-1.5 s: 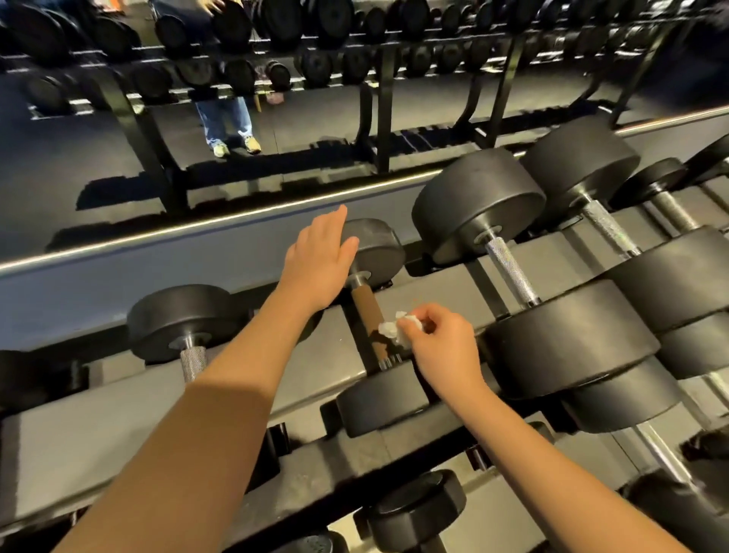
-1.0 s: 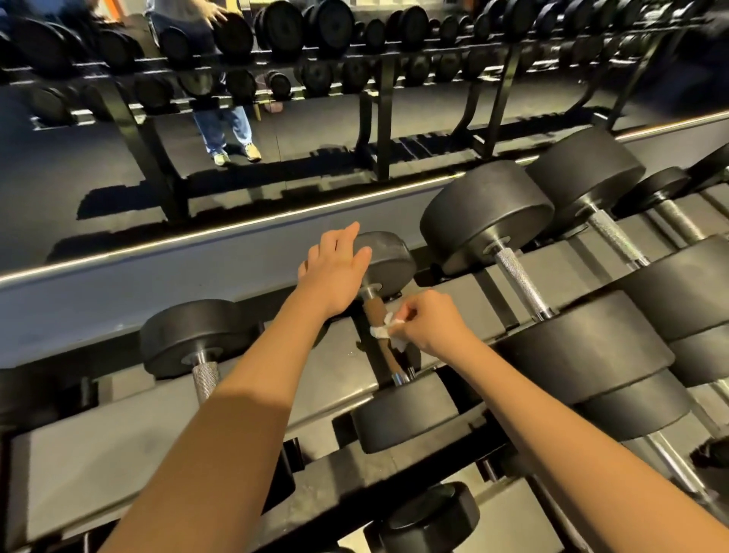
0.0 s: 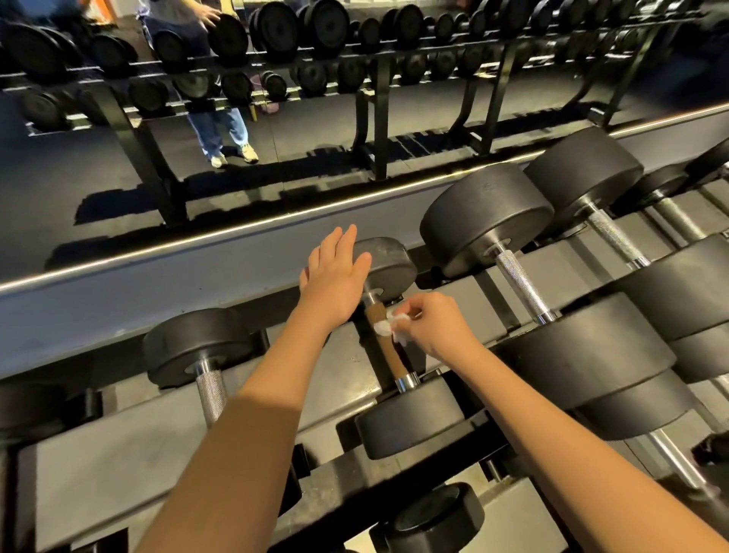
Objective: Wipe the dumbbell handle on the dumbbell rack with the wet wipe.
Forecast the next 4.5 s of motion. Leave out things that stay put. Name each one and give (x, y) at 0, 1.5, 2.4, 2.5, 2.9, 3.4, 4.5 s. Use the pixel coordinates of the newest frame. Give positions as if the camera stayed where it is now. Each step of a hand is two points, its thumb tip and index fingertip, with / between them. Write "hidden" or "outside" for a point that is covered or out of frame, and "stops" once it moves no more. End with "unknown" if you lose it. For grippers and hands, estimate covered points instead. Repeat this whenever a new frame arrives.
crumpled white wet wipe: (391, 325) (377, 316) (367, 313) (365, 311) (373, 330) (374, 335) (359, 322)
left hand: (363, 251)/(351, 221) (356, 277)/(335, 237) (363, 310)/(368, 307) (358, 309)/(360, 304) (369, 325)/(375, 321) (378, 334)/(378, 331) (360, 318)/(358, 312)
right hand: (398, 331)/(395, 329) (384, 318)/(383, 319) (417, 319)/(409, 301) (410, 316)/(412, 298) (425, 308)/(424, 306) (427, 314)/(424, 313) (430, 312)/(423, 328)

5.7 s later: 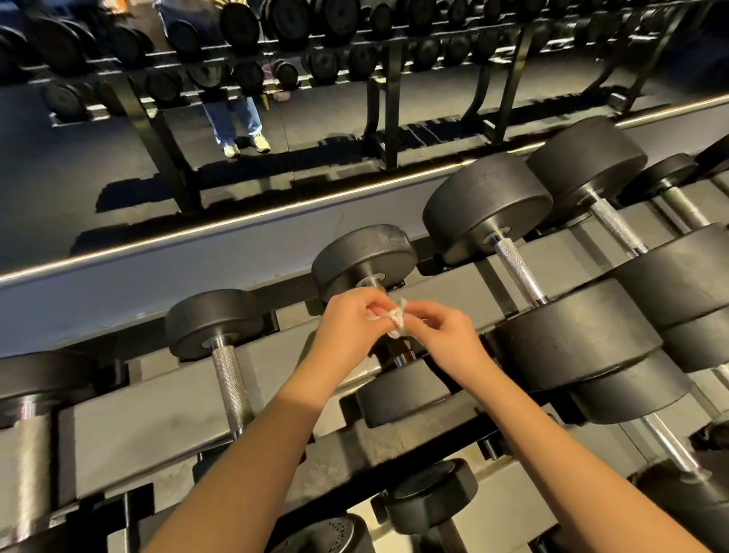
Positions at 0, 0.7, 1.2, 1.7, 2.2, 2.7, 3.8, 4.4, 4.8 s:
crumpled white wet wipe: (395, 317) (375, 287) (380, 289) (395, 328) (484, 291) (545, 271) (524, 260) (527, 259) (508, 238)
left hand: (400, 316)/(397, 305) (354, 274)/(353, 238) (352, 273)/(353, 237) (357, 274)/(352, 237) (456, 297)/(442, 275) (492, 312)/(459, 298) (496, 324)/(469, 295) (498, 199)/(485, 161) (495, 204)/(481, 167)
right hand: (401, 315)/(396, 308) (377, 281)/(377, 280) (384, 284)/(382, 280) (398, 330)/(397, 325) (491, 291)/(487, 284) (553, 270)/(548, 265) (528, 264)/(524, 260) (539, 253)/(532, 249) (511, 234)/(508, 233)

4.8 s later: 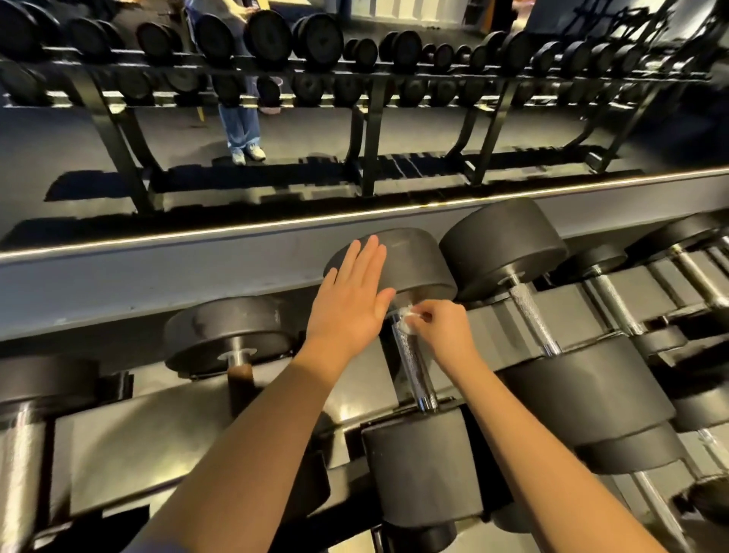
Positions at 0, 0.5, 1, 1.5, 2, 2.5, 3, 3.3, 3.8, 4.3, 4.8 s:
crumpled white wet wipe: (408, 319) (410, 334) (422, 366) (427, 371) (418, 353) (414, 339) (426, 355) (431, 352) (403, 321) (415, 330) (408, 327)
left hand: (387, 286)/(378, 242) (389, 286)/(379, 242) (389, 285)/(380, 243) (389, 285)/(380, 243) (388, 286)/(379, 243) (389, 287)/(380, 244) (393, 292)/(388, 247) (431, 372)/(440, 331) (391, 321)/(394, 334) (410, 329)/(409, 322) (394, 328)/(397, 337)
right hand: (410, 316)/(411, 313) (412, 334)/(412, 331) (426, 370)/(424, 365) (429, 380)/(427, 373) (418, 347)/(425, 349) (415, 342)/(416, 340) (433, 362)/(427, 353) (431, 348)/(430, 341) (453, 341)/(457, 336) (460, 338)/(454, 344) (458, 337)/(464, 326)

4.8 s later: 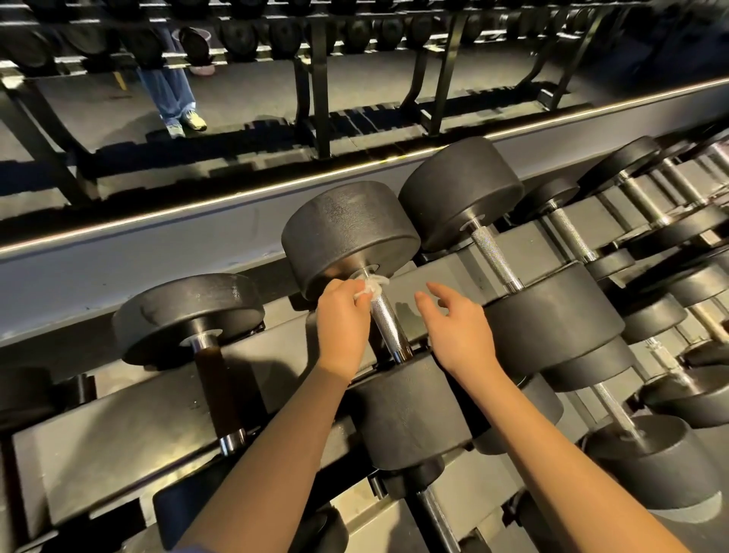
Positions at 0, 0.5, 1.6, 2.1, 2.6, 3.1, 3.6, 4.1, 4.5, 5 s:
crumpled white wet wipe: (374, 285) (375, 291) (373, 285) (382, 309) (394, 342) (402, 294) (379, 277) (392, 313) (405, 337) (459, 315)
left hand: (360, 288)/(364, 296) (364, 291)/(366, 282) (359, 285)/(363, 281) (371, 310)/(376, 305) (389, 341)/(389, 339) (400, 295)/(398, 289) (345, 252)/(354, 223) (346, 252)/(354, 223) (348, 254)/(354, 224) (387, 304)/(386, 273)
right hand: (421, 287)/(428, 276) (427, 301)/(435, 279) (440, 297)/(446, 282) (439, 297)/(443, 284) (439, 298)/(440, 288) (403, 291)/(394, 283) (381, 272)/(381, 272) (398, 310)/(399, 315) (407, 335)/(402, 334) (464, 311)/(466, 311)

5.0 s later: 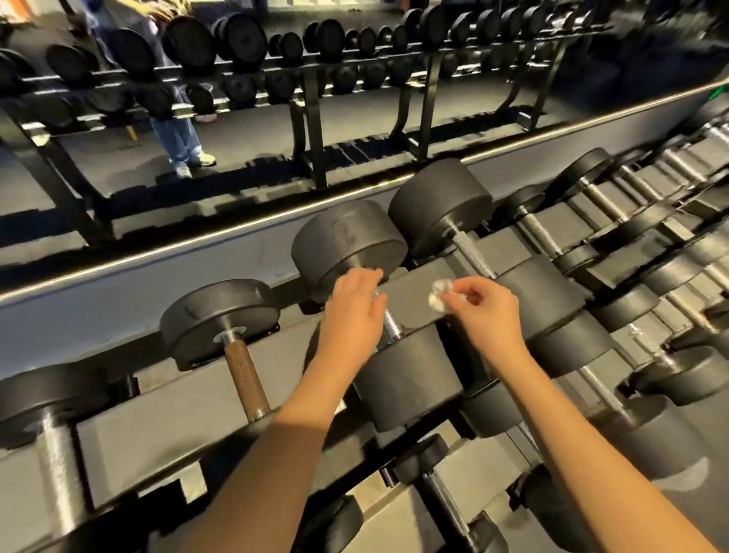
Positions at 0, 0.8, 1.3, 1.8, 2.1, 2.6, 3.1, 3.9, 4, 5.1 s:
crumpled white wet wipe: (440, 295) (503, 506) (461, 499) (443, 484) (444, 487) (449, 502) (431, 476) (448, 493) (434, 474) (452, 515)
left hand: (382, 291)/(379, 268) (454, 495)/(440, 473) (430, 497)/(421, 457) (421, 493)/(422, 458) (419, 493)/(422, 458) (415, 502)/(420, 469) (418, 496)/(419, 459) (415, 493)/(419, 459) (415, 493)/(419, 459) (453, 523)/(452, 515)
right hand: (443, 292)/(445, 291) (503, 505)/(509, 504) (464, 496)/(464, 488) (442, 481)/(441, 477) (444, 480)/(443, 475) (450, 494)/(448, 491) (434, 484)/(430, 479) (452, 488)/(449, 482) (439, 467)/(439, 458) (457, 514)/(454, 508)

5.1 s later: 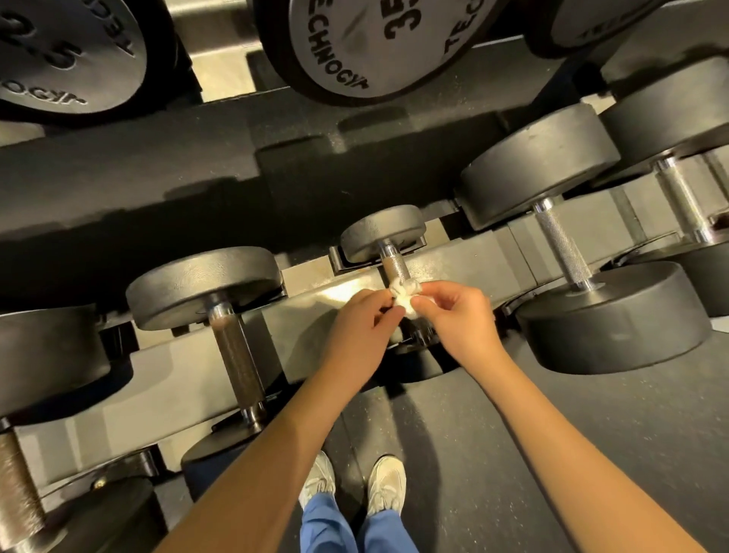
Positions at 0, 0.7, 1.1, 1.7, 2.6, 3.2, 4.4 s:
crumpled white wet wipe: (404, 296) (387, 263) (382, 262) (392, 289) (415, 323) (418, 260) (430, 308)
left hand: (402, 303)/(405, 298) (379, 264)/(381, 261) (373, 266)/(381, 268) (385, 292)/(390, 307) (401, 325)/(405, 333) (392, 263)/(396, 239) (391, 248)/(390, 230)
right hand: (412, 298)/(409, 290) (432, 290)/(436, 273) (432, 291)/(431, 273) (434, 291)/(430, 278) (441, 289)/(431, 279) (424, 255)/(425, 250) (441, 305)/(436, 300)

